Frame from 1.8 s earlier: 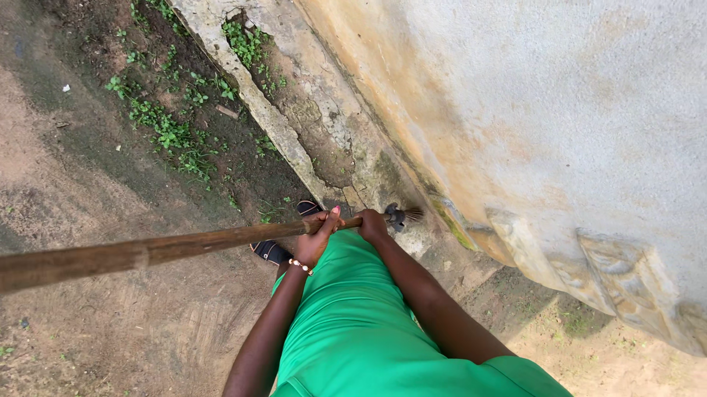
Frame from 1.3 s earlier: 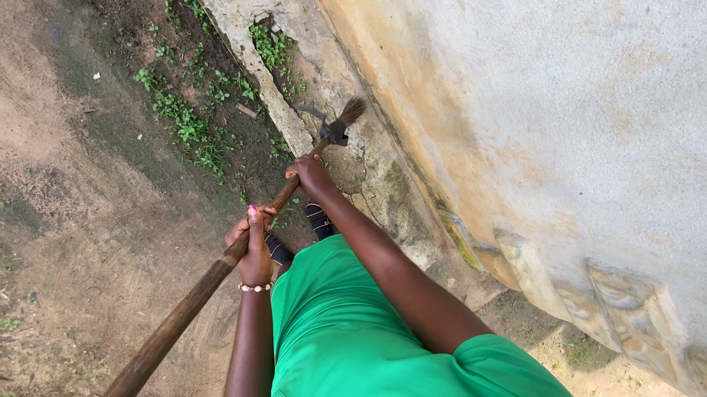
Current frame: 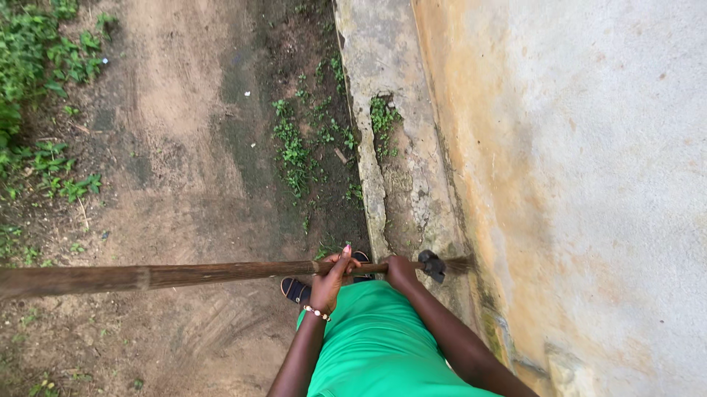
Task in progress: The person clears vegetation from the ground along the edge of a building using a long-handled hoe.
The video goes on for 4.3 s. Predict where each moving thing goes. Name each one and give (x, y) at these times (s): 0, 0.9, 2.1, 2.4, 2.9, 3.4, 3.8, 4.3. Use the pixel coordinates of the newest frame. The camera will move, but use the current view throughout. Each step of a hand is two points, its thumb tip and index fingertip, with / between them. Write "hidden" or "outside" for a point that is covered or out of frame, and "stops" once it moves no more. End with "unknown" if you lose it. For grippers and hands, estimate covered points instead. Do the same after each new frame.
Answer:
long wooden-handled broom: (265, 269) (242, 278) (252, 277) (259, 284) (272, 310) (258, 332) (240, 325) (135, 284)
left hand: (346, 249)/(351, 269) (313, 249)/(321, 266) (327, 251)/(333, 270) (339, 251)/(344, 270) (313, 260)/(325, 273) (291, 279)/(301, 295) (280, 270)/(294, 280) (174, 236)/(190, 248)
right hand: (385, 272)/(378, 268) (360, 259)/(356, 257) (368, 269)/(365, 267) (366, 267)/(362, 266) (350, 255)/(345, 252) (323, 256)/(318, 256) (327, 268)/(322, 267) (271, 243)/(265, 241)

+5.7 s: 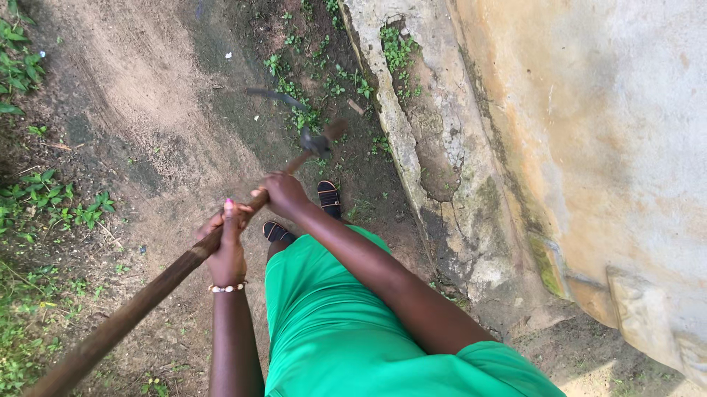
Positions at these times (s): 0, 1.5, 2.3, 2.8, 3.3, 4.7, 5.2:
long wooden-handled broom: (192, 258) (243, 223) (222, 268) (159, 299) (169, 352) (78, 352) outside
left hand: (232, 205)/(249, 214) (321, 180)/(319, 197) (284, 203)/(294, 218) (114, 320)/(138, 321) (168, 285)/(188, 286) (93, 263)/(120, 269) outside
right hand: (266, 199)/(264, 194) (335, 200)/(331, 196) (323, 209)/(318, 208) (180, 259)/(171, 263) (252, 244)/(245, 243) (198, 234)/(193, 233) (63, 290)/(68, 291)

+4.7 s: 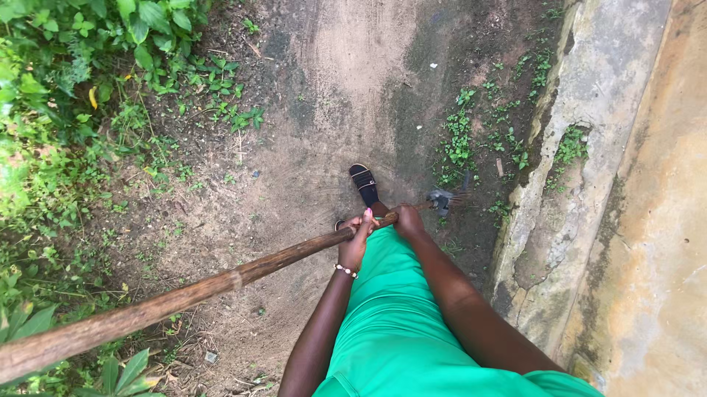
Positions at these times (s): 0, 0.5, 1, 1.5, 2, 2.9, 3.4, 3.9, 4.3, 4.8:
long wooden-handled broom: (271, 265) (227, 276) (250, 240) (238, 197) (107, 188) (131, 212) (215, 268) (291, 253) (304, 277) (291, 362)
left hand: (367, 211)/(377, 227) (225, 222)/(244, 231) (269, 182)/(285, 192) (295, 140)/(307, 151) (22, 195)/(62, 209) (56, 210)/(84, 220) (236, 209)/(252, 214) (355, 219)/(367, 231) (360, 241)/(368, 252) (315, 301)/(330, 305)
right hand: (392, 218)/(386, 213) (267, 199)/(268, 201) (321, 179)/(316, 176) (333, 155)/(334, 154) (142, 173)/(145, 173) (172, 201)/(170, 201) (294, 203)/(293, 202) (381, 217)/(379, 213) (373, 230)/(371, 225) (342, 265)/(341, 263)

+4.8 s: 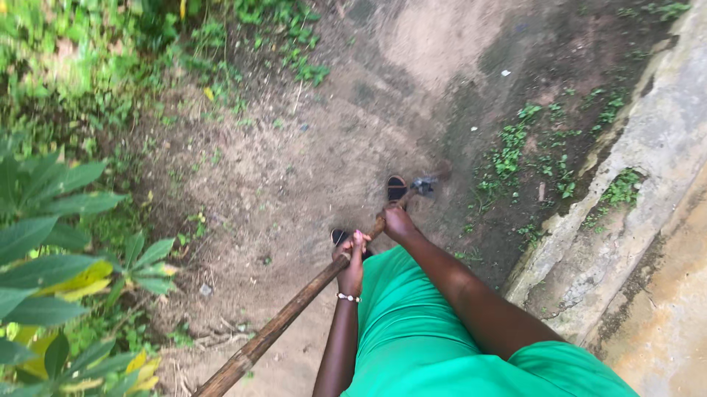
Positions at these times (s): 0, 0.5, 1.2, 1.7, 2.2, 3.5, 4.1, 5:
long wooden-handled broom: (309, 292) (254, 302) (278, 327) (225, 345) (262, 328) (362, 146) (384, 11) (461, 32)
left hand: (358, 233)/(370, 243) (234, 331)/(255, 334) (296, 277)/(311, 280) (192, 392)/(219, 383) (266, 293)/(285, 302) (463, 133)/(463, 155) (497, 62)/(476, 81) (555, 48)/(533, 66)
right hand: (378, 222)/(378, 220) (256, 272)/(253, 272) (345, 250)/(343, 246) (226, 314)/(229, 314) (327, 253)/(328, 249) (445, 167)/(442, 164) (455, 124)/(451, 120) (477, 135)/(477, 129)

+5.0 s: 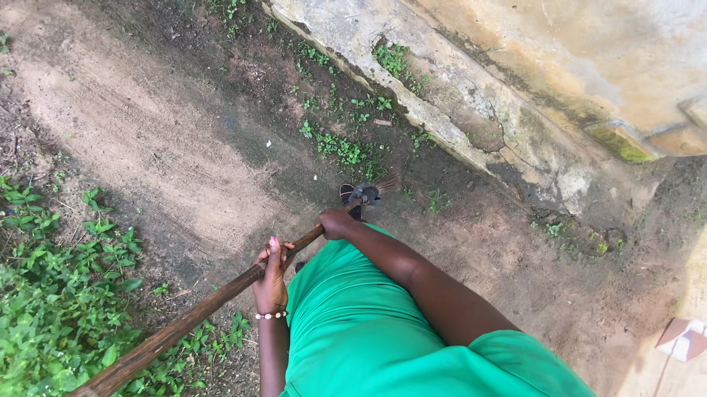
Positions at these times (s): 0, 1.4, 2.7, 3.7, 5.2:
long wooden-handled broom: (241, 283) (343, 162) (301, 146) (311, 172) (276, 152)
left hand: (272, 242)/(284, 255) (404, 131)/(400, 144) (353, 110)/(355, 124) (357, 118)/(353, 132) (309, 89)/(311, 104)
right hand: (328, 234)/(323, 233) (390, 162)/(396, 163) (357, 147)/(360, 143) (354, 147)/(358, 145) (311, 123)/(314, 121)

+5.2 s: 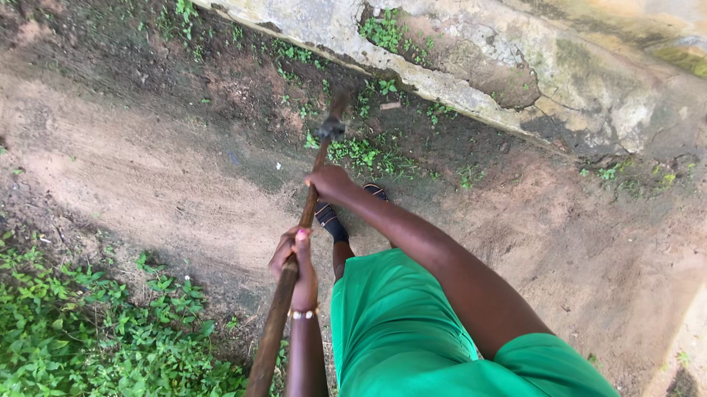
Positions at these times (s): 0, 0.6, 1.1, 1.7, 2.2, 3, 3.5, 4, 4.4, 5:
long wooden-handled broom: (288, 273) (259, 281) (287, 321) (303, 297) (298, 342) (331, 338) (332, 371) outside outside outside
left hand: (302, 233)/(309, 245) (281, 242)/(287, 263) (295, 286)/(308, 293) (316, 259)/(320, 275) (310, 306)/(322, 321) (321, 375)/(330, 367) outside outside outside (293, 388)/(307, 380)
right hand: (314, 190)/(316, 189) (316, 207)/(316, 203) (325, 246)/(321, 243) (318, 217)/(323, 212) (324, 263)/(325, 258) (334, 300)/(332, 299) (333, 322)/(327, 320) (324, 344)/(328, 341) outside (325, 300)/(321, 291)

